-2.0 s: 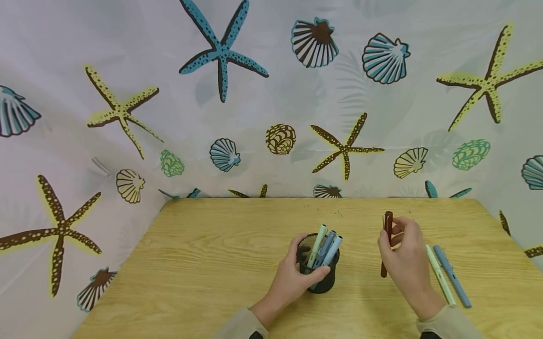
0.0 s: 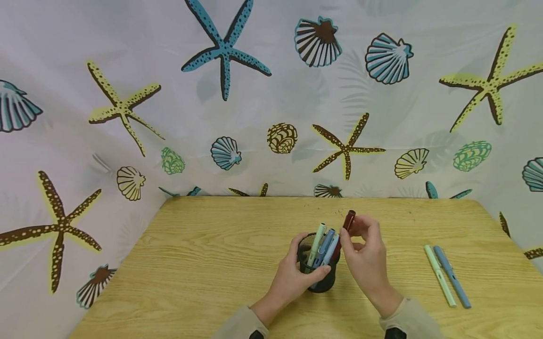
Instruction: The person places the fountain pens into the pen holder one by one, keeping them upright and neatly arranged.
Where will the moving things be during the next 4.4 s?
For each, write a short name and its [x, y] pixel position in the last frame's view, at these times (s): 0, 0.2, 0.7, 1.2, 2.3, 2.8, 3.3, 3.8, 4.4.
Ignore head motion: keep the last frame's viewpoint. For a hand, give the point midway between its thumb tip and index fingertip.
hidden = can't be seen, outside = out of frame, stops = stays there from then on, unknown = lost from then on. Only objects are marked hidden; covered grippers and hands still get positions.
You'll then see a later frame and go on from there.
dark red fountain pen: [341, 238] [338, 241] [333, 248] [333, 253] stops
right hand: [325, 219] [323, 220] [317, 226] [323, 226] [350, 228] [368, 228] [386, 229] [399, 233] [405, 243]

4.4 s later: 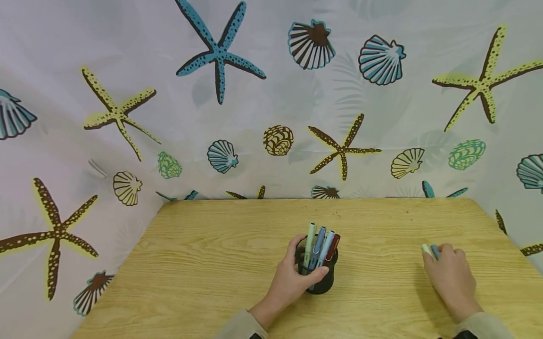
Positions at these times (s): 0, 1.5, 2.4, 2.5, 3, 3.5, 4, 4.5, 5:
pale green fountain pen: [437, 274] [432, 274] [425, 262] [425, 262] [417, 256] [407, 250] [395, 244] [381, 240] [366, 234]
right hand: [402, 243] [400, 254] [396, 244] [395, 242] [387, 237] [377, 232] [368, 229] [357, 225] [343, 222]

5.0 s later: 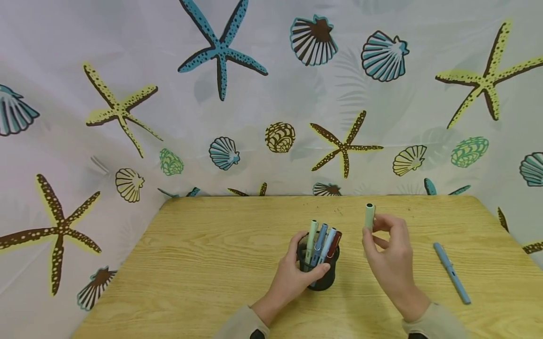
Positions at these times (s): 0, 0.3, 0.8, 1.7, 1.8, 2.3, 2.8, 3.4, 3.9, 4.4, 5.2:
pale green fountain pen: [367, 232] [356, 229] [340, 231] [331, 255] stops
right hand: [345, 219] [336, 218] [322, 220] [318, 231] [319, 232] [325, 233] [339, 232] [354, 232] [364, 232] [386, 228] [408, 229]

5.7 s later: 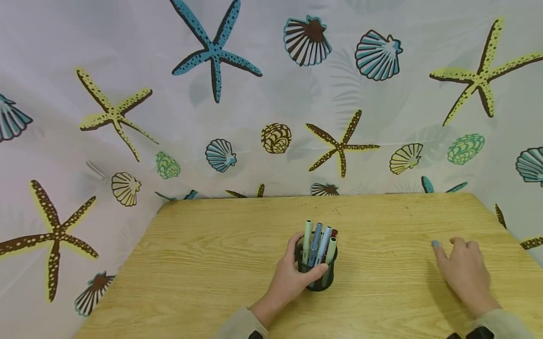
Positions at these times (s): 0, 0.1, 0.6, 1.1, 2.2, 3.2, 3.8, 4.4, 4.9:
blue fountain pen: [448, 269] [448, 269] [447, 268] [449, 268] [438, 262] [415, 255] [403, 253] [387, 247] [375, 239]
right hand: [411, 234] [411, 236] [410, 244] [410, 250] [403, 243] [378, 234] [363, 229] [349, 224] [340, 219]

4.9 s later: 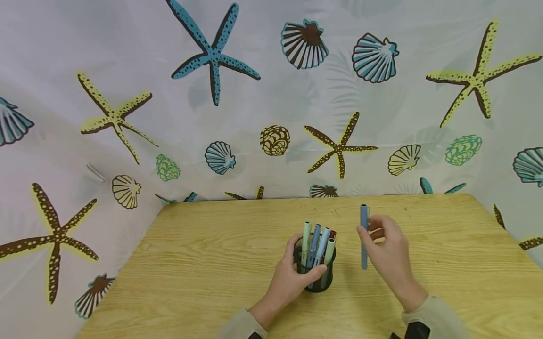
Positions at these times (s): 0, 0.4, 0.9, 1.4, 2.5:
blue fountain pen: [364, 236] [356, 230] [343, 223] [326, 223] [315, 242]
right hand: [339, 220] [332, 214] [322, 208] [307, 207] [299, 221]

